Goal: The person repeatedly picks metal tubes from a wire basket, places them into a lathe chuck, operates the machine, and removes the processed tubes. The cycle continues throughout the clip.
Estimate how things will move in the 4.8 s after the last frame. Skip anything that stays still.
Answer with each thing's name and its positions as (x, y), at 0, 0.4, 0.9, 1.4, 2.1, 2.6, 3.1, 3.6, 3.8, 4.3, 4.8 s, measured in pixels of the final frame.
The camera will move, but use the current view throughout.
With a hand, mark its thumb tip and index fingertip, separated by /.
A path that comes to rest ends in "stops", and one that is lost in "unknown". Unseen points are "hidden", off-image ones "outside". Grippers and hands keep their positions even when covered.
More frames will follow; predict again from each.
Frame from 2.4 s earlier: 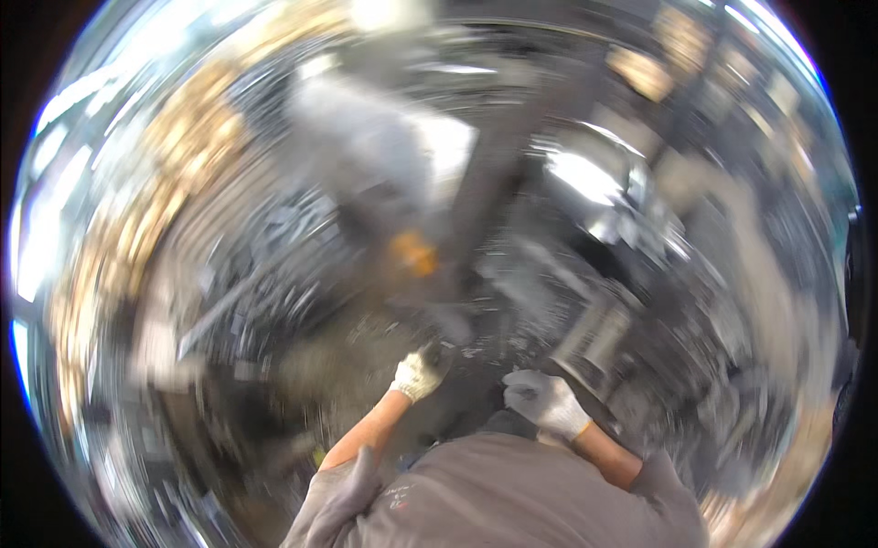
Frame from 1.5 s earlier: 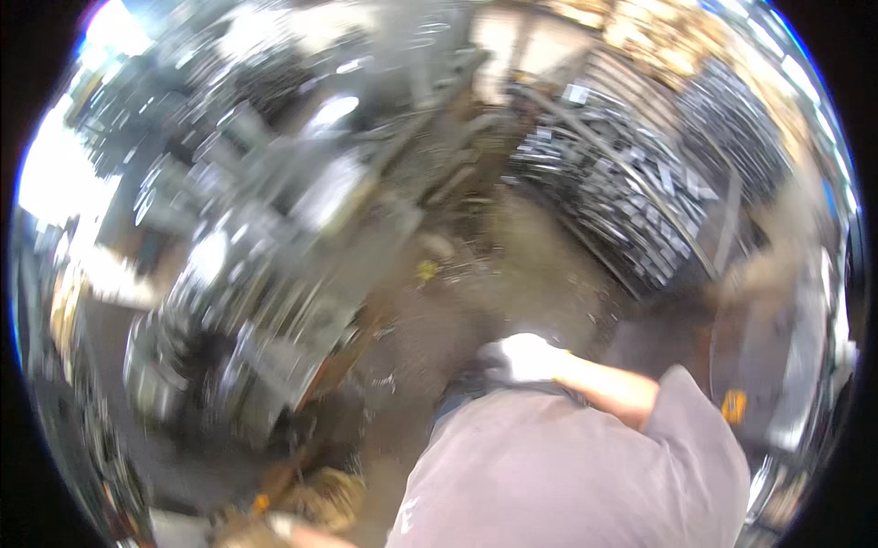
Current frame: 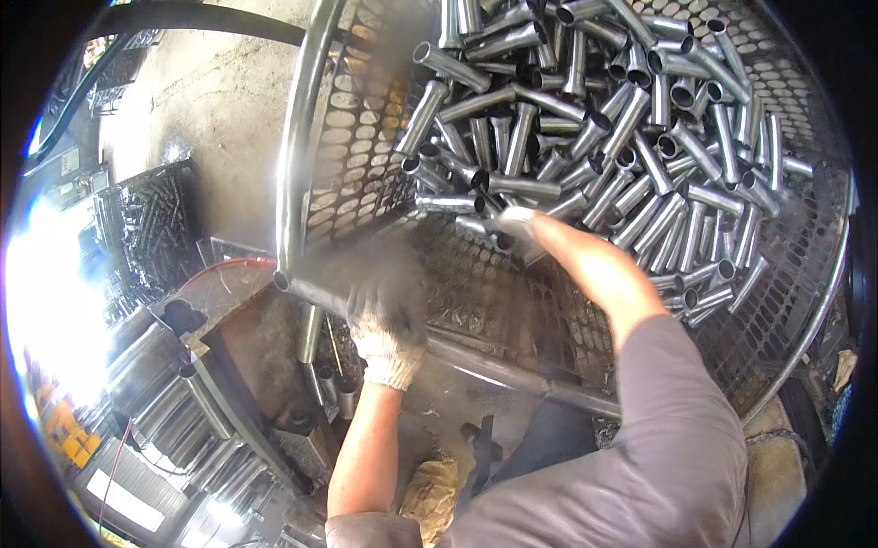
flared steel tube: hidden (354, 298) (366, 292) (401, 505) outside outside outside stops
flared steel tube: hidden hidden (480, 201) (485, 515) (343, 547) outside stops
flared steel tube: hidden hidden hidden hidden (290, 542) (290, 542) (289, 535) (283, 518) (283, 514) (278, 522) outside
left hand: (410, 294)/(396, 267) (424, 293)/(389, 279) (413, 264)/(395, 258) (432, 502)/(413, 478) outside (319, 541)/(312, 541) (341, 546)/(322, 545) (301, 541)/outside (299, 540)/(291, 547) (301, 542)/outside outside/(332, 543)
right hand: (489, 239)/(492, 235) (452, 241)/(446, 226) (497, 214)/(508, 193) (467, 511)/(474, 479) outside/(340, 546) outside (297, 529)/(296, 526) (286, 517)/(277, 504) (290, 509)/(285, 499) (274, 514)/(265, 509) outside

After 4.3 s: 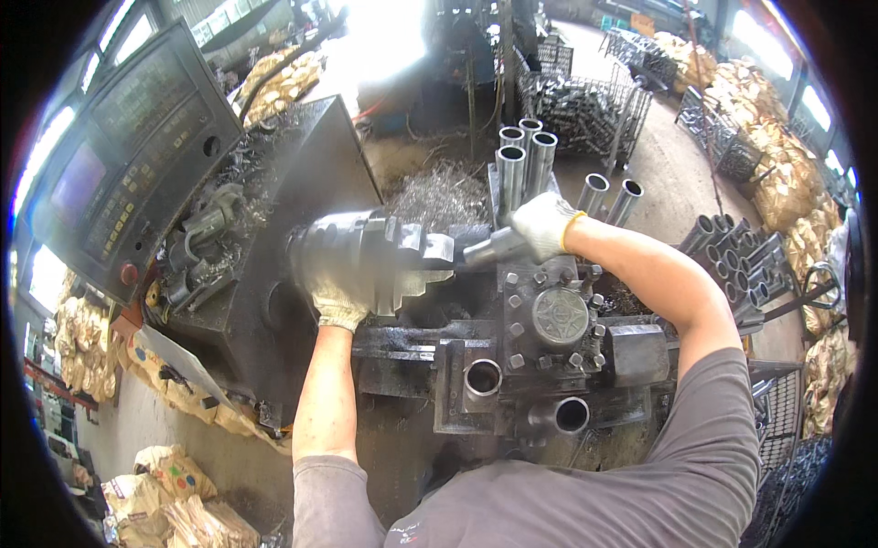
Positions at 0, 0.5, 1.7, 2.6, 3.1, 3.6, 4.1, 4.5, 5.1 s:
flared steel tube: (556, 416) (556, 416) (562, 397) (411, 395) (487, 233) (471, 254) (472, 252) (476, 260) (476, 260)
flared steel tube: (497, 247) (437, 429) (483, 428) (559, 414) stops
split metal sleeve: hidden (451, 420) hidden (417, 400) (483, 235) hidden hidden hidden hidden
left hand: (372, 259)/(351, 226) (430, 394)/(445, 369) (497, 429)/(476, 401) (362, 388)/(397, 366) (370, 402)/(374, 394) (283, 439)/(296, 437) (280, 423)/(287, 428) (197, 357)/(181, 340) (285, 382)/(279, 368)
right hand: (533, 253)/(530, 235) (443, 451)/(444, 415) (533, 419)/(548, 384) (413, 431)/(432, 407) (515, 240)/(503, 213) (485, 278)/(475, 246) (480, 268)/(481, 228) (640, 318)/(641, 292) (626, 432)/(629, 413)

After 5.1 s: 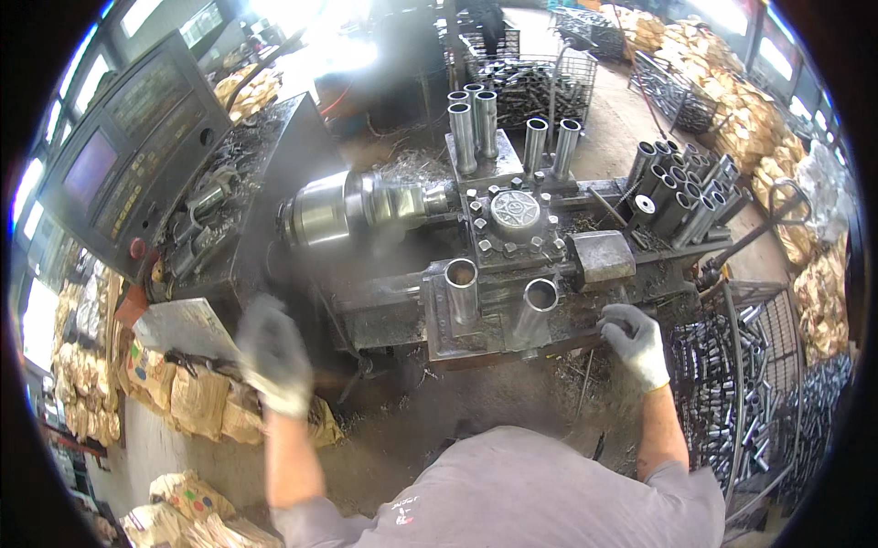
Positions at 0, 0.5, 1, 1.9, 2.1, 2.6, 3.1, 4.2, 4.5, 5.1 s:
flared steel tube: (532, 312) (524, 315) outside hidden hidden hidden hidden hidden hidden hidden
left hand: (278, 319)/(272, 305) (452, 486)/(442, 480) outside outside outside outside unknown
right hand: (606, 326)/(604, 310) (516, 333)/(523, 311) outside outside unknown

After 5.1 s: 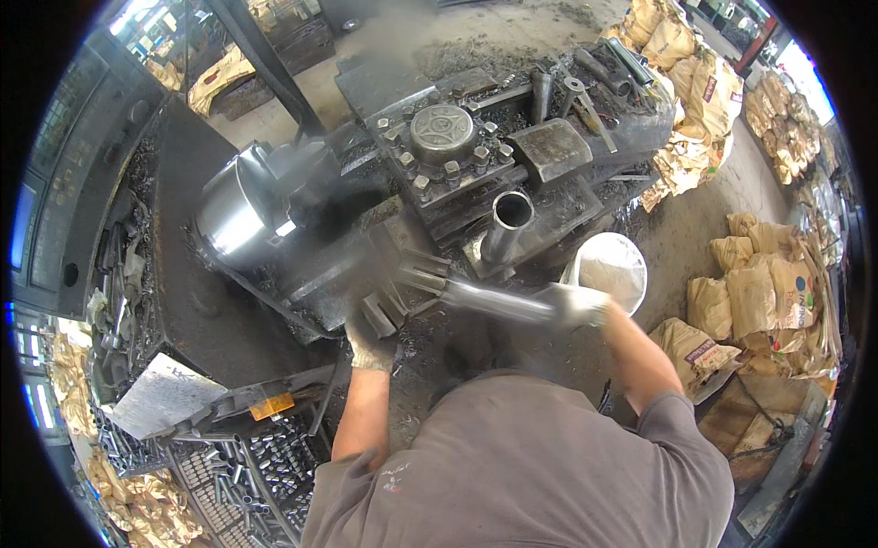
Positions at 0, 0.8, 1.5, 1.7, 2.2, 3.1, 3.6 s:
flared steel tube: (505, 229) (425, 320) (369, 254) (307, 129) (355, 152) (344, 135) (327, 152)
split metal sleeve: (423, 274) (434, 268) (399, 266) (356, 135) hidden hidden hidden
left hand: (346, 291)/(374, 280) (377, 297)/(412, 293) (392, 258)/(406, 250) (406, 236)/(405, 231) (337, 373)/(335, 372) (286, 415)/(291, 409) (160, 217)/(123, 203)
right hand: (540, 332)/(532, 316) (443, 302)/(425, 267) (393, 297)/(377, 250) (362, 165)/(318, 109) (385, 161)/(363, 149) (353, 141)/(340, 121) (445, 293)/(431, 277)

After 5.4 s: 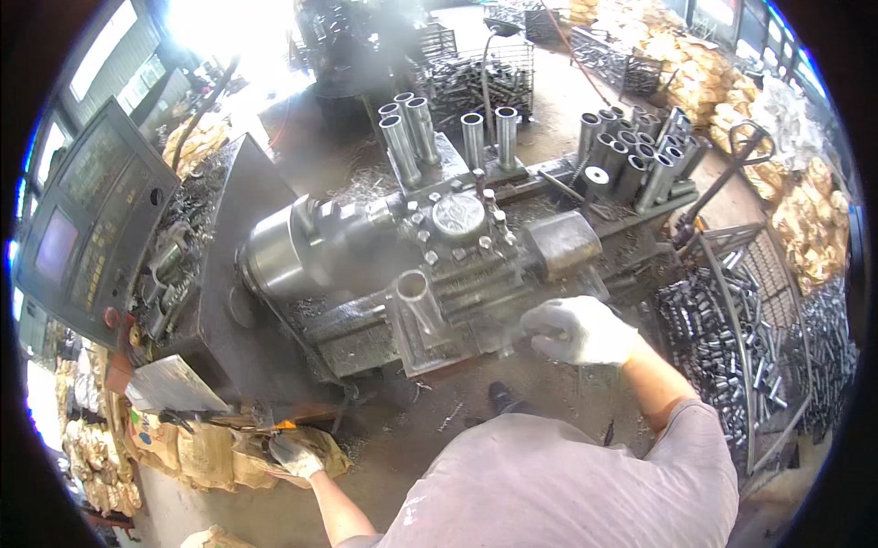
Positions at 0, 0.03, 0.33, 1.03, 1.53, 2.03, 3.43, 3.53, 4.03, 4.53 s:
flared steel tube: (421, 304) (421, 304) (421, 304) (421, 304) (318, 240) (393, 299) (422, 290) (422, 290) (410, 282) (350, 376)
flared steel tube: (384, 208) (384, 208) (384, 208) (361, 218) (369, 207) (371, 213) (409, 353) (427, 362) (498, 306) (499, 305)
split metal sleeve: hidden hidden hidden hidden hidden hidden (420, 378) (410, 392) (425, 348) (416, 341)
left hand: (276, 437)/(267, 438) (276, 438)/(265, 439) (291, 451)/(304, 451) (383, 413)/(375, 410) (343, 234)/(328, 233) (419, 302)/(406, 290) (393, 354)/(405, 349) (372, 367)/(397, 361) (424, 294)/(393, 274) (296, 361)/(338, 345)
right hand: (537, 346)/(529, 328) (533, 327)/(523, 310) (434, 223)/(421, 210) (382, 248)/(377, 245) (435, 202)/(438, 202) (390, 242)/(386, 233) (448, 397)/(455, 379) (460, 402)/(458, 382) (507, 338)/(511, 316) (434, 358)/(436, 347)

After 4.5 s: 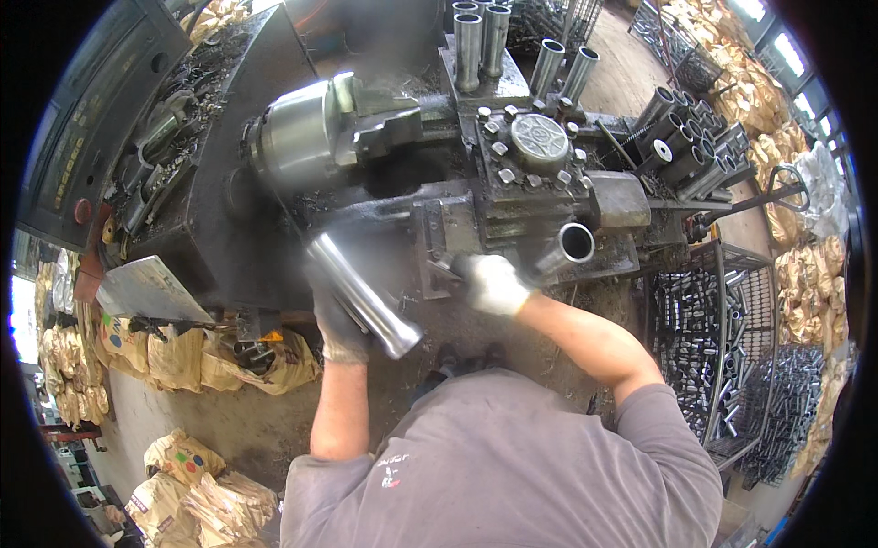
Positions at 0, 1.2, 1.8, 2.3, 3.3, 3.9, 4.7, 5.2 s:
flared steel tube: (362, 295) (429, 127) (415, 108) (429, 115) (429, 115) hidden hidden hidden
flared steel tube: (562, 253) (562, 253) (562, 253) (562, 253) (562, 253) (459, 392) outside outside
left hand: (303, 271)/(355, 256) (345, 316)/(344, 316) (255, 368)/(274, 367) (254, 360)/(264, 362) (383, 338)/(377, 331) (473, 498)/(475, 497) (610, 484)/(616, 477) (648, 526)/(654, 516)
right hand: (456, 288)/(460, 275) (457, 144)/(457, 128) (427, 143)/(422, 123) (463, 84)/(463, 55) (606, 259)/(600, 234) (465, 385)/(447, 369) outside outside

